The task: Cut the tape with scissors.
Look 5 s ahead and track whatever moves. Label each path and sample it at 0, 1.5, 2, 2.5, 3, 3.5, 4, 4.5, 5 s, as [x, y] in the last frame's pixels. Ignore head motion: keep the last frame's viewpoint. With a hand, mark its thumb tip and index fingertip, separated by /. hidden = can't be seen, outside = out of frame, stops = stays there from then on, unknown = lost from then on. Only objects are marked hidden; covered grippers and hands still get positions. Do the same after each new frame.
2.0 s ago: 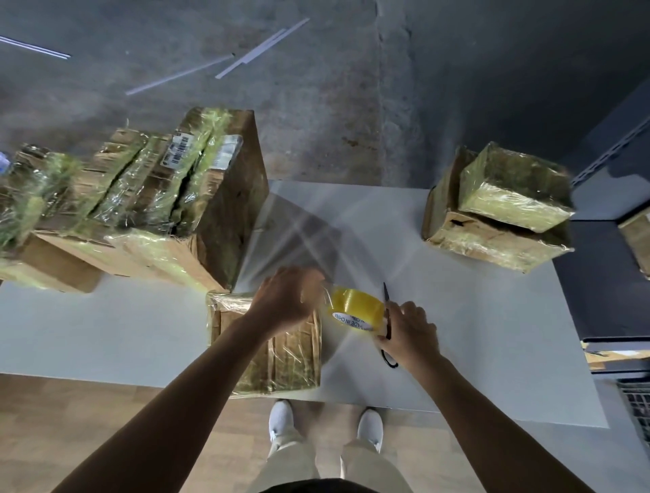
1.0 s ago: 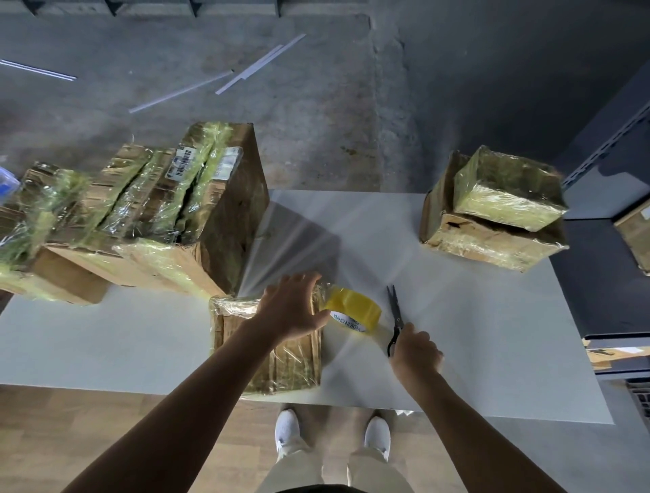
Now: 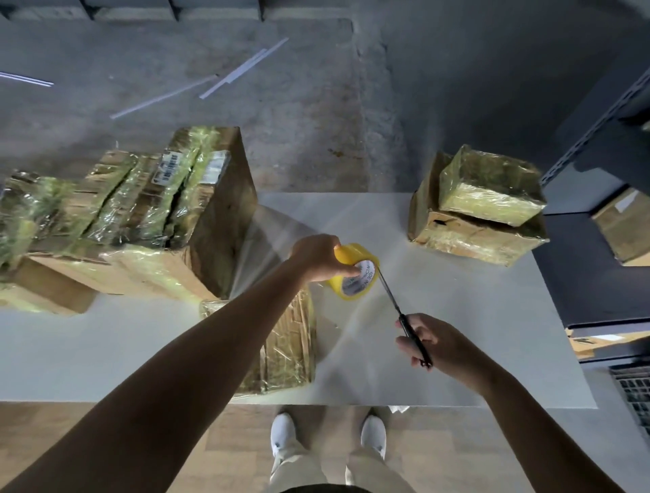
yellow tape roll: [354, 271] [365, 276] [367, 272] [372, 264] [378, 255] [374, 255] [387, 271] stops
black-handled scissors: [401, 317] [347, 319] [353, 317] [355, 316] [367, 321] [356, 316] stops
small taped cardboard box: [268, 344] [268, 344] [292, 355] [292, 357] [280, 361] stops
left hand: [359, 269]/[337, 248] [371, 271]/[350, 259] [369, 264]/[348, 257] [370, 255]/[351, 248] [378, 247]/[353, 254] [369, 242]/[352, 251] [344, 234]/[341, 239] [309, 248]/[311, 257] [275, 270]/[280, 269]
right hand: [393, 339]/[393, 328] [336, 334]/[341, 338] [342, 327]/[348, 333] [341, 323]/[354, 338] [370, 329]/[385, 312] [383, 292]/[390, 299] [399, 281]/[398, 295] [385, 283]/[383, 301] [297, 291]/[293, 276]

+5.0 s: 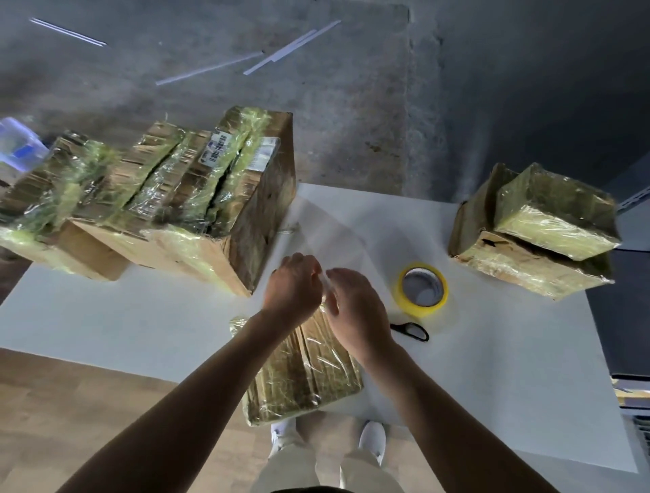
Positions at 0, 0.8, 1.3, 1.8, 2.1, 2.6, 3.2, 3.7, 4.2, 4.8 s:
small taped cardboard box: [302, 361] [301, 356] [330, 305] [368, 247] [381, 212] [399, 214] [408, 213] stops
long cardboard box with barcode label: [242, 198] [242, 198] [242, 198] [242, 198] [242, 198] [242, 198] [242, 198] [243, 205] [262, 239] [286, 274]
left hand: [311, 270]/[316, 269] [298, 306]/[289, 314] [297, 285]/[266, 254] [339, 220]/[344, 233] [357, 198]/[349, 201] [374, 211]/[373, 208] [361, 196]/[349, 179] [207, 175]/[213, 160] [239, 247]/[250, 212] [288, 270]/[291, 261]
right hand: [332, 296]/[329, 279] [332, 292]/[332, 294] [385, 262]/[378, 270] [414, 228]/[409, 227] [422, 212]/[428, 204] [435, 217]/[444, 198] [395, 192]/[397, 183] [258, 185]/[277, 175] [268, 226]/[289, 226] [327, 245]/[325, 230]

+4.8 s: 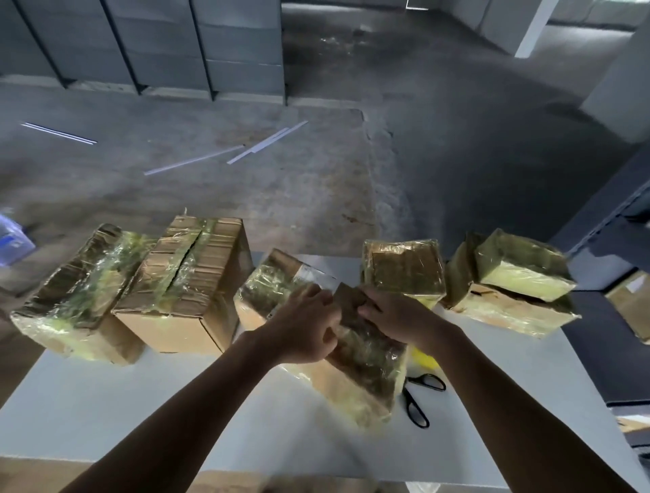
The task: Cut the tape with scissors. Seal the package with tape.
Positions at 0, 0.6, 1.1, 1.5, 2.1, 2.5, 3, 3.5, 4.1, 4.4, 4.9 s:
yellow tape roll: [425, 357] [425, 357] [425, 357] [428, 337] [439, 292] [406, 257] [362, 258] [335, 260] [316, 265] [316, 263] [308, 283]
long cardboard box with barcode label: [323, 335] [331, 342] [330, 352] stops
left hand: [334, 329]/[332, 322] [368, 327]/[366, 301] [452, 299]/[451, 297] [438, 291]/[446, 295] [422, 285]/[411, 272] [397, 275]/[392, 256] [339, 263]/[350, 250] [297, 263]/[302, 263] [274, 276]/[278, 278] [277, 278]/[279, 270] [262, 297]/[269, 291]
right hand: [359, 305]/[353, 293] [401, 298]/[399, 312] [432, 321]/[427, 327] [420, 350]/[419, 343] [431, 296]/[433, 292] [401, 268]/[406, 259] [368, 258]/[366, 260] [354, 255]/[358, 245] [335, 266]/[344, 239] [334, 264]/[343, 238] [327, 282]/[335, 253]

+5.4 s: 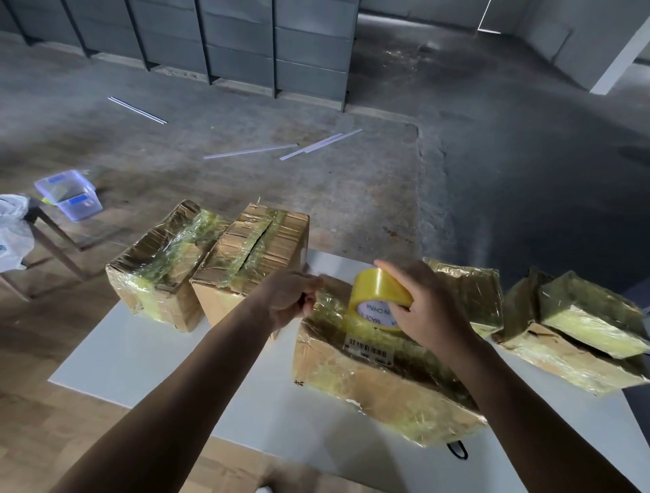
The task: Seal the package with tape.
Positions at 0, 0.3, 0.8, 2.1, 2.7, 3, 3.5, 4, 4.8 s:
yellow tape roll: [381, 300] [382, 313] [379, 314] [373, 323] [375, 327] [376, 328] [381, 322] [391, 335] [426, 342]
long cardboard box with barcode label: [384, 363] [384, 363] [384, 363] [384, 363] [384, 363] [384, 363] [384, 363] [384, 363] [408, 372]
left hand: [322, 286]/[326, 290] [293, 277]/[293, 286] [285, 293]/[289, 291] [292, 319]/[294, 327] [309, 328]/[308, 342] [316, 320]/[312, 335] [336, 303]/[322, 330] [335, 304]/[317, 296] [354, 318]/[316, 296]
right hand: [388, 301]/[378, 258] [379, 308]/[361, 262] [383, 315]/[366, 281] [368, 316]/[347, 291] [371, 321]/[350, 295] [367, 320]/[348, 293] [385, 333]/[378, 296] [386, 325]/[358, 296] [432, 335]/[398, 301]

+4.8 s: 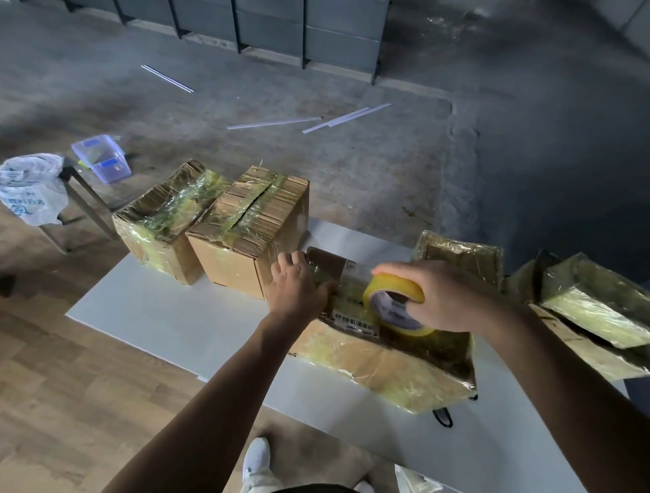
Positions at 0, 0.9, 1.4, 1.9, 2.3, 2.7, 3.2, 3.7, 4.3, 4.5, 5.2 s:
yellow tape roll: [398, 304] [429, 311] [433, 306] [448, 317] [449, 317] [450, 314] [474, 320] [515, 359] [504, 358] [503, 360] [513, 354]
left hand: [334, 279]/[300, 255] [352, 297]/[351, 285] [376, 294]/[367, 290] [397, 315]/[389, 279] [396, 350]/[395, 269] [398, 350]/[389, 308] [397, 347]/[390, 307] [396, 349]/[389, 312] [409, 363]/[408, 328] [430, 371]/[430, 339] [460, 391]/[450, 329]
right hand: [405, 298]/[374, 261] [425, 302]/[390, 279] [428, 322]/[426, 276] [450, 305]/[414, 277] [451, 308]/[420, 270] [456, 321]/[438, 277] [479, 315]/[440, 283] [507, 355]/[470, 318] [503, 348]/[464, 319] [506, 351]/[467, 323] [505, 361]/[511, 332]

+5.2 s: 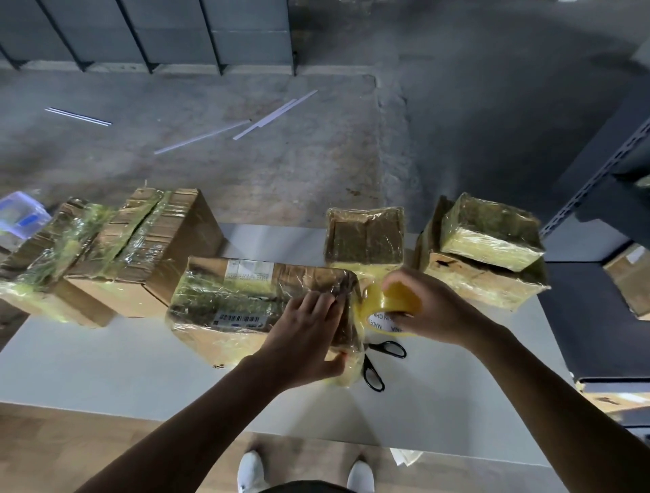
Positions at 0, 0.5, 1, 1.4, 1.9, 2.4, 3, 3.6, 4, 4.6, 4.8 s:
yellow tape roll: [388, 308] [395, 334] [390, 332] [329, 244] [250, 256] [259, 250] [249, 264] [276, 265] [332, 290] stops
long cardboard box with barcode label: [266, 317] [270, 318] [266, 320] [302, 305] [236, 313] [234, 302] [219, 303] [214, 305] [218, 305] [216, 305] [213, 307]
left hand: [350, 357]/[338, 300] [355, 356]/[347, 296] [348, 342]/[363, 303] [273, 311]/[267, 250] [203, 319]/[197, 259] [196, 317]/[179, 253] [191, 312]/[189, 260] [212, 318]/[226, 268] [239, 334]/[238, 268] [270, 338]/[278, 275] [266, 322]/[279, 270]
right hand: [386, 316]/[380, 287] [387, 333]/[367, 309] [396, 337]/[380, 304] [339, 237]/[335, 196] [272, 246]/[220, 209] [263, 251]/[248, 216] [255, 271]/[215, 243] [288, 269]/[259, 227] [336, 287]/[296, 256] [339, 294]/[307, 261] [342, 289]/[311, 252]

